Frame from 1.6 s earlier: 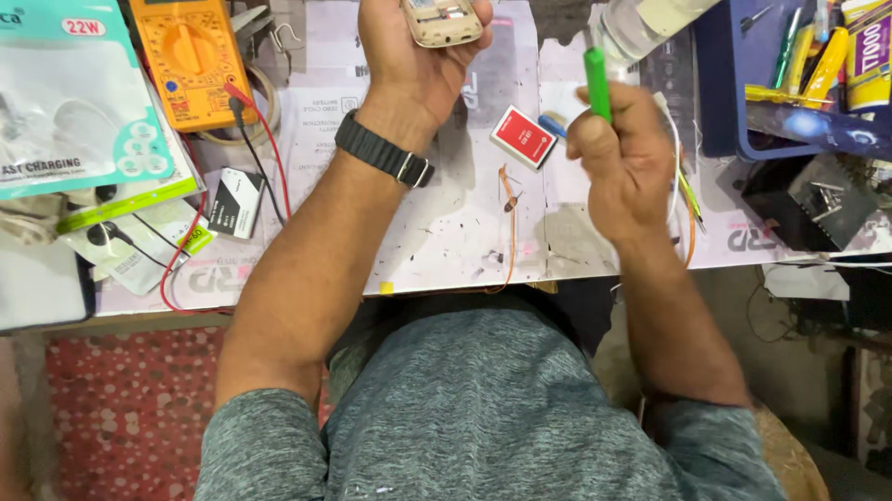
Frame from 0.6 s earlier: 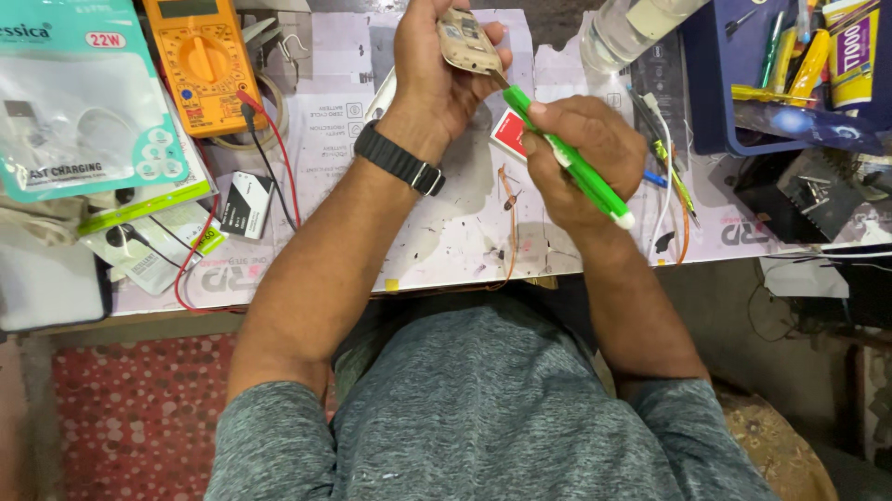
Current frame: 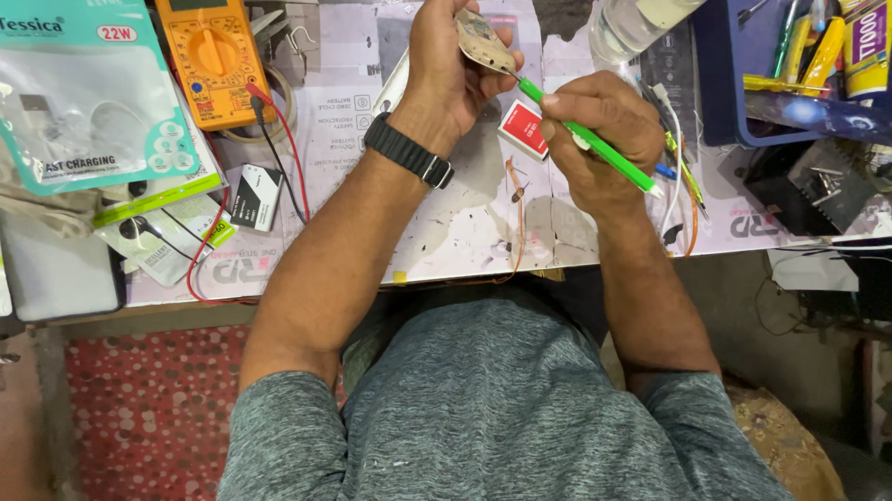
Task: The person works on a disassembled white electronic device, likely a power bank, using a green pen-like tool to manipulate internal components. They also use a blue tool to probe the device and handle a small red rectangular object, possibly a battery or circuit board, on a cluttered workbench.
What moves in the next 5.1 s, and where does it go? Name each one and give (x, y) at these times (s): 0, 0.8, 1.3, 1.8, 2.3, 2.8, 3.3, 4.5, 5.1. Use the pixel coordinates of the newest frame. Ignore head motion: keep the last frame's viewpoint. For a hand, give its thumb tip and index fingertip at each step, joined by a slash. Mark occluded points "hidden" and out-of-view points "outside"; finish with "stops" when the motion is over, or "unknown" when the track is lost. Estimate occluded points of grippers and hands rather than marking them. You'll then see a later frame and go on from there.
beige phone with back cover off: (484, 42) (495, 60) (497, 58) (496, 59) (497, 59) (498, 60) (503, 63) stops
green utility knife: (585, 135) (567, 178) (562, 176) (559, 180) (558, 179) (557, 178) (562, 174) (571, 170) (574, 166)
left hand: outside/(478, 7) outside/(493, 16) outside/(492, 16) outside/(494, 16) outside/(493, 16) (478, 3)/(498, 19) outside/(498, 18) (498, 26)/(513, 47) (488, 13)/(504, 35)
right hand: (541, 116)/(549, 103) (529, 122)/(530, 124) (525, 121)/(524, 126) (526, 126)/(520, 126) (528, 127)/(520, 127) (525, 124)/(517, 126) (528, 119)/(528, 118) (530, 116)/(536, 119) (530, 117)/(538, 114)

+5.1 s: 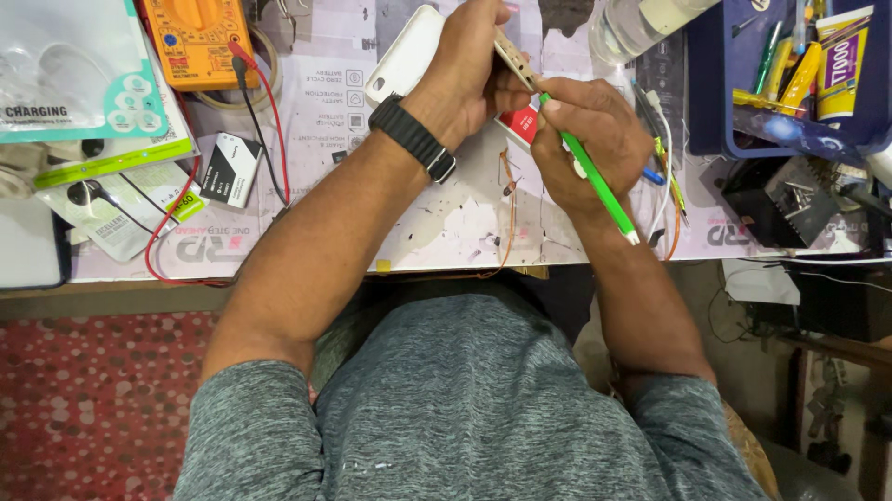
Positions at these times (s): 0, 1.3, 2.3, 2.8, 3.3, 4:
beige phone with back cover off: (513, 58) (518, 54) (512, 60) (509, 54) (506, 40) (509, 17)
green utility knife: (585, 164) (595, 167) (583, 177) (599, 158) (609, 164) (634, 121)
left hand: (501, 0)/(513, 26) outside/(511, 6) outside/(514, 19) outside/(504, 19) outside/(514, 9) outside
right hand: (543, 110)/(555, 108) (547, 114)/(559, 105) (541, 116)/(559, 119) (548, 117)/(564, 106) (557, 120)/(578, 108) (583, 81)/(604, 73)

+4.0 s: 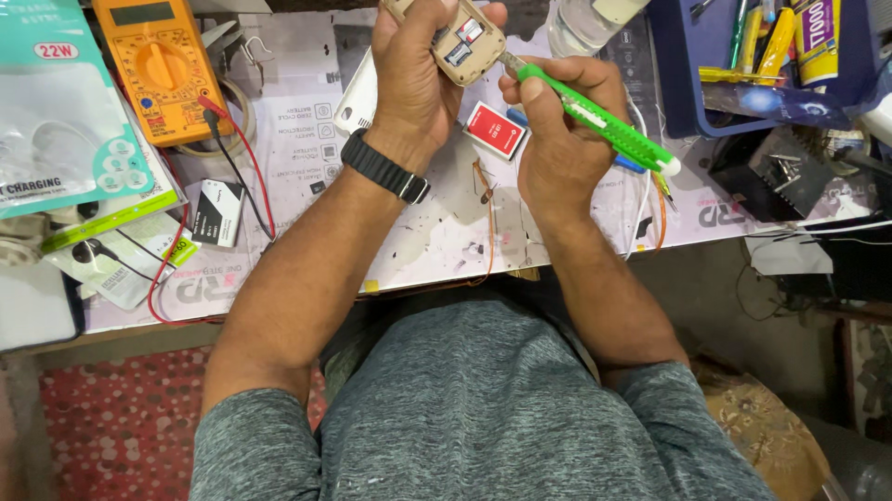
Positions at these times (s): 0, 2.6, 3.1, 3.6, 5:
beige phone with back cover off: (454, 31) hidden hidden (448, 49) (450, 38)
green utility knife: (591, 114) (488, 127) (492, 139) stops
orange string with metal pin: (492, 223) (492, 223) (502, 215) (481, 210) (477, 195)
right hand: (534, 82)/(553, 71) (475, 183)/(474, 158) (495, 169)/(480, 167) (525, 129)/(520, 109) (499, 95)/(495, 88)

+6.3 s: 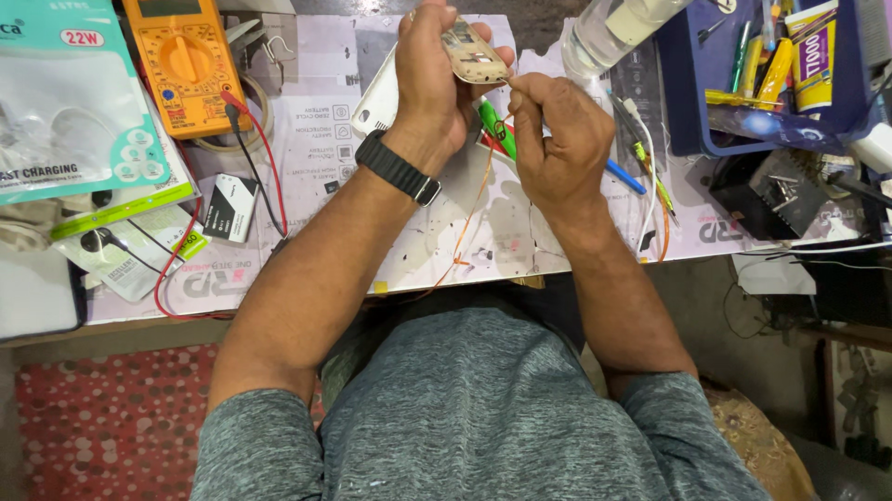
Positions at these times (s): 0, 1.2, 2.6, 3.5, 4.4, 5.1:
beige phone with back cover off: (471, 53) (460, 53) (460, 53) (411, 43) (469, 68) (488, 71)
orange string with metal pin: (479, 192) (479, 197) (478, 196) (477, 209) (475, 234) (475, 234)
white charging cable: (652, 164) (652, 164) (652, 164) (652, 164) (620, 262) (550, 112)
left hand: (442, 11)/(450, 16) (435, 18)/(437, 11) (430, 10)/(429, 6) (344, 3)/(344, 15) outside/(477, 28) (470, 25)/(488, 28)
right hand: (518, 91)/(518, 81) (514, 93)/(509, 95) (513, 92)/(508, 94) (471, 140)/(477, 120) (625, 104)/(624, 99) (541, 124)/(554, 107)

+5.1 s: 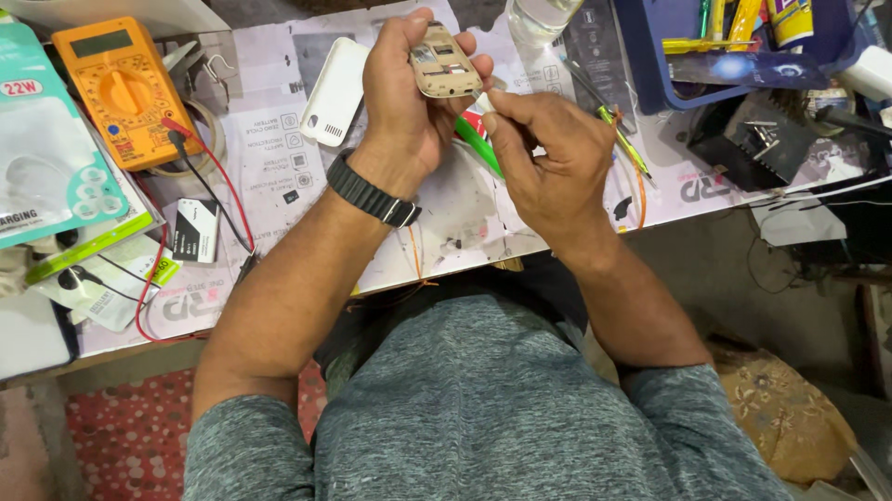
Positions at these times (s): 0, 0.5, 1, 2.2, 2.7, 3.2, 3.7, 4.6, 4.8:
beige phone with back cover off: (443, 63) (435, 60) (428, 54) (424, 59) (424, 61) (421, 57) (434, 60) stops
left hand: (414, 19)/(437, 18) (399, 10)/(412, 8) (397, 24)/(388, 2) (392, 17)/(386, 0) (396, 24)/(381, 0) (402, 31)/outside (406, 24)/(395, 2) (405, 25)/(399, 8) (405, 26)/(400, 11)

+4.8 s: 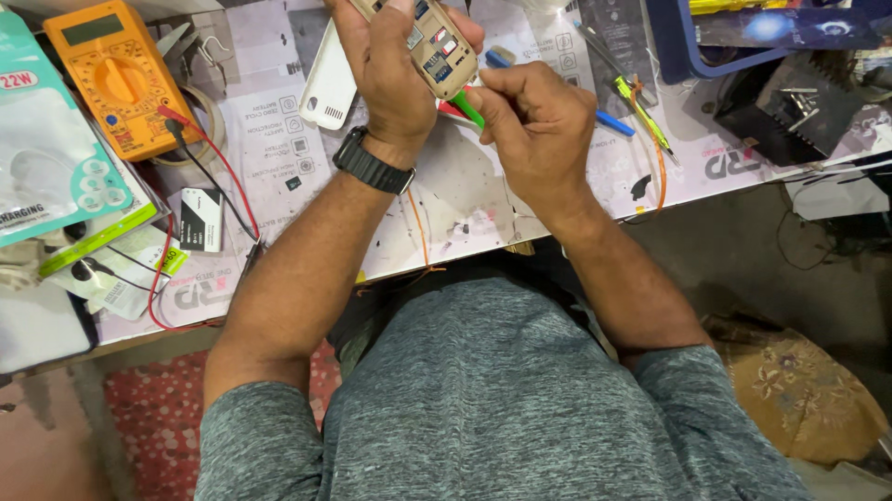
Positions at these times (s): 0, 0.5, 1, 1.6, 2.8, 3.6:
white charging cable: (477, 81) (490, 89) (488, 86) (485, 87) (493, 96) (485, 87)
left hand: outside outside (411, 3)/outside (409, 8)/outside (427, 16)/outside (415, 7)/outside

